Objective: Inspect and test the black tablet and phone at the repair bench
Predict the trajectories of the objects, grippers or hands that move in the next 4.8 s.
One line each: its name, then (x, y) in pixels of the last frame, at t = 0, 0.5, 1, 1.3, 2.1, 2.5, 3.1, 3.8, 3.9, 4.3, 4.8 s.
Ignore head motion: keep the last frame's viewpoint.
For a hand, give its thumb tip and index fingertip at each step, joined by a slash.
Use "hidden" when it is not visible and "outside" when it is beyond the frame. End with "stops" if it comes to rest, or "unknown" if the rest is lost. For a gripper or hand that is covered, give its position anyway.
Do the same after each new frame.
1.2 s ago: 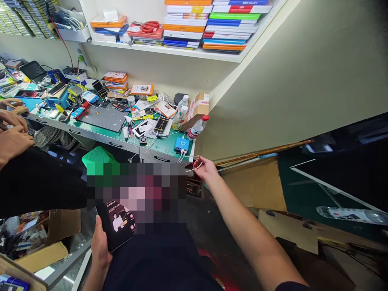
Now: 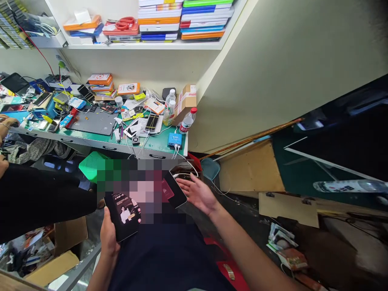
black-screened tablet with silver back: (145, 200) (156, 198) (162, 199) (160, 203) (155, 201) (157, 200) (159, 208) (155, 205) stops
left hand: (110, 209)/(118, 205) (118, 198)/(124, 196) (122, 197)/(130, 197) (120, 200)/(129, 199) (119, 201)/(127, 199) (120, 201)/(128, 199) (118, 207)/(132, 204) (118, 201)/(129, 200) (116, 200)/(128, 199) (116, 199)/(127, 198) (114, 201)/(125, 201)
right hand: (189, 173)/(178, 178) (190, 181)/(184, 182) (190, 186)/(181, 184) (191, 186)/(181, 190) (168, 182)/(169, 170) (143, 199)/(142, 186) (127, 206)/(125, 195) (158, 220)/(152, 213) (168, 230)/(161, 222) (172, 232)/(165, 224) (173, 236)/(165, 229)

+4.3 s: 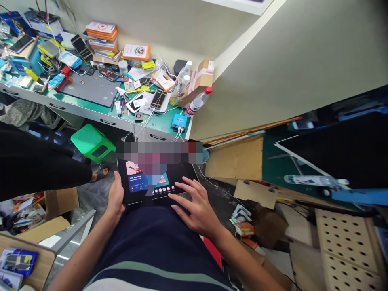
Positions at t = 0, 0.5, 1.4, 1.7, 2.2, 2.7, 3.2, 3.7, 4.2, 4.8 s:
right hand: (175, 204)/(169, 196) (176, 207)/(170, 201) (183, 197)/(182, 186) (187, 193)/(186, 186) (185, 168)/(184, 159) (179, 169)/(179, 160) (140, 170)/(140, 157) (145, 175)/(145, 160) (183, 201)/(183, 191) (181, 187)/(179, 175)

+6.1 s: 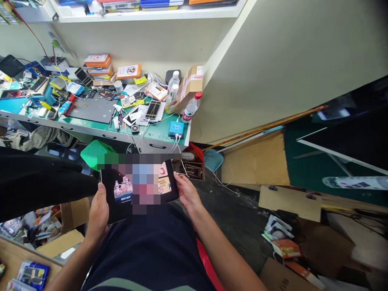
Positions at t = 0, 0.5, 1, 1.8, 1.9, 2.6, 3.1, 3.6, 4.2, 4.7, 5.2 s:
black-screened tablet with silver back: (140, 189) (140, 188) (139, 188) (140, 186) (140, 185) (141, 185) (147, 183) (147, 186) (144, 190) stops
left hand: (101, 185)/(111, 182) (102, 184)/(111, 181) (101, 183)/(111, 180) (101, 181)/(111, 179) (101, 180)/(111, 178) (102, 179)/(113, 177) (107, 177)/(118, 177) (108, 179)/(118, 179) (106, 183)/(116, 183) stops
right hand: (173, 172)/(176, 176) (172, 172)/(175, 176) (172, 172)/(175, 175) (172, 171)/(174, 174) (172, 171)/(173, 174) (174, 172)/(174, 174) (182, 170)/(181, 174) (179, 174)/(177, 175) (174, 176)/(173, 179) stops

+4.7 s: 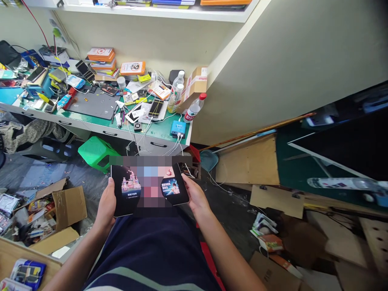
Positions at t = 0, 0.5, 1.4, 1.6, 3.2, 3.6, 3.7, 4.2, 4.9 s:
black-screened tablet with silver back: (150, 188) (151, 188) (151, 187) (151, 188) (161, 186) (163, 186) (164, 183) (166, 181) (172, 178)
left hand: (112, 179)/(122, 179) (112, 180)/(122, 180) (112, 179)/(123, 179) (112, 179)/(123, 179) (127, 190)/(135, 188) (126, 189)/(133, 188) (124, 186)/(130, 186) (119, 180)/(125, 182) (120, 178)/(125, 179)
right hand: (180, 175)/(178, 177) (180, 175)/(178, 177) (180, 174)/(178, 176) (181, 174)/(178, 176) (186, 173)/(180, 171) (188, 172)/(183, 170) (191, 171)/(185, 169) (201, 168)/(196, 165) unknown

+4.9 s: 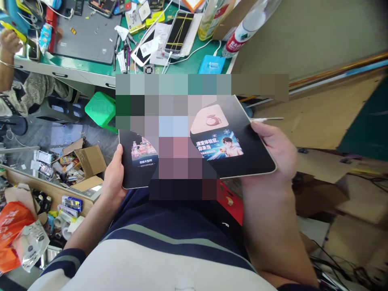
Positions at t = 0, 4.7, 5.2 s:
black-screened tablet with silver back: (188, 144) (326, 204) (323, 206)
left hand: (122, 146)/(129, 147) outside/(377, 263) (334, 290)/(383, 256)

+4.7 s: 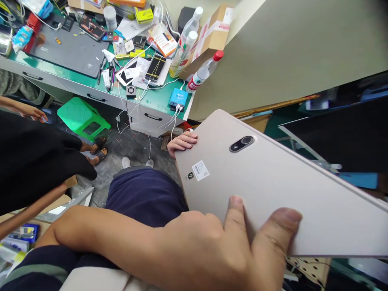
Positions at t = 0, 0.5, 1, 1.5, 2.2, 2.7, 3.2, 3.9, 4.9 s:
black-screened tablet with silver back: (255, 186) (253, 186) (171, 146) (154, 152) (154, 160) (152, 170) (159, 179) (132, 181) (124, 177)
left hand: (283, 260)/(282, 220) (266, 242)/(282, 212) (155, 155)/(164, 136) (115, 142)/(118, 140) (114, 152)/(123, 147) (114, 167)/(126, 164) (118, 183)/(130, 174) (92, 182)/(107, 175) (87, 174)/(103, 167)

